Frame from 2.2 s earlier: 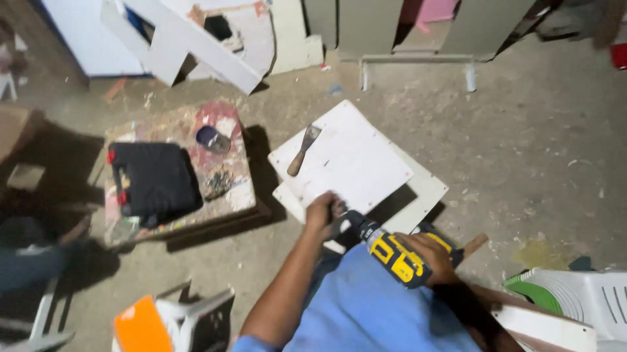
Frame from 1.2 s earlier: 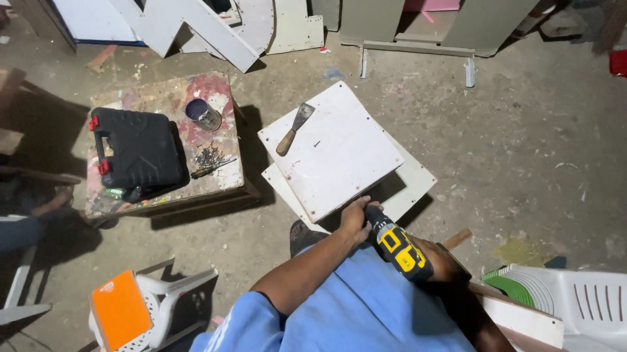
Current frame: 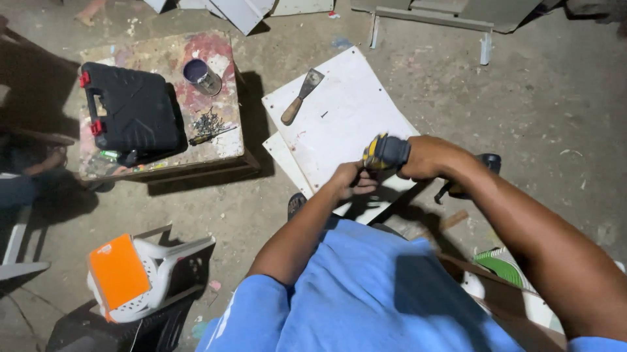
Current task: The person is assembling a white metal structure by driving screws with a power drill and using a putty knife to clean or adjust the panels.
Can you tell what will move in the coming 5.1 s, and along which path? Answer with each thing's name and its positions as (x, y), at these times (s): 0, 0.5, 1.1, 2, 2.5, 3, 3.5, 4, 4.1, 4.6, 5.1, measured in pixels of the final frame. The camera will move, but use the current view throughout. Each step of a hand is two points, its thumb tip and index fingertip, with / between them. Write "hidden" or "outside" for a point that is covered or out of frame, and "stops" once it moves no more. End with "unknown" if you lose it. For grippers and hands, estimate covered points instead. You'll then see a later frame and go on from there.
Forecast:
yellow and black cordless drill: (388, 154) (395, 149) (395, 151) (394, 162) (513, 145) (494, 175) (456, 189) (441, 202) (441, 204) (433, 207) (432, 179)
small dark screw: (324, 113) (324, 113) (324, 113) (324, 113) (324, 113) (324, 113) (366, 130) (406, 147) (406, 148) (405, 152) (401, 141)
left hand: (360, 164)/(369, 169) (399, 125)/(405, 128) (393, 129)/(404, 132) (394, 140)/(400, 143) (353, 171)/(360, 163) (333, 139)/(331, 139) (356, 129)/(357, 128) (401, 141)/(405, 143) (403, 142)/(407, 145) (403, 146)/(411, 148) (404, 141)/(410, 139)
right hand: (393, 172)/(406, 169) (395, 169)/(407, 165) (396, 164)/(416, 159) (391, 175)/(400, 172) (482, 174)/(488, 178) (468, 197)/(472, 202) (435, 194)/(438, 197) (431, 218)/(436, 199) (431, 228)/(434, 205) (421, 235)/(439, 196) (429, 195)/(438, 186)

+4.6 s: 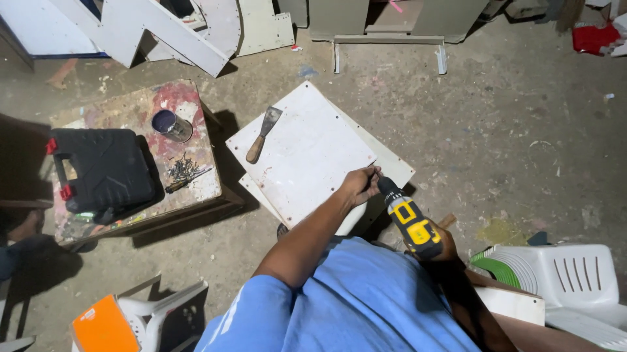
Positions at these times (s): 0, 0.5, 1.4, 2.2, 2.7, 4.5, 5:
yellow and black cordless drill: (411, 223) (402, 198) (398, 138) (400, 138) (391, 134) (270, 160) (270, 160)
small dark screw: (376, 172) (371, 161) hidden hidden hidden (332, 139) (332, 139)
left hand: (374, 166)/(381, 168) (374, 161)/(380, 159) (402, 116)/(409, 122) (400, 116)/(407, 121) (365, 97)/(377, 95) (12, 174)/(4, 155) unknown
right hand: (405, 254)/(416, 211) (402, 215)/(409, 204) (393, 161)/(412, 168) (402, 162)/(420, 165) (393, 149)/(406, 153) (324, 188)/(339, 164) (131, 210)/(155, 204)

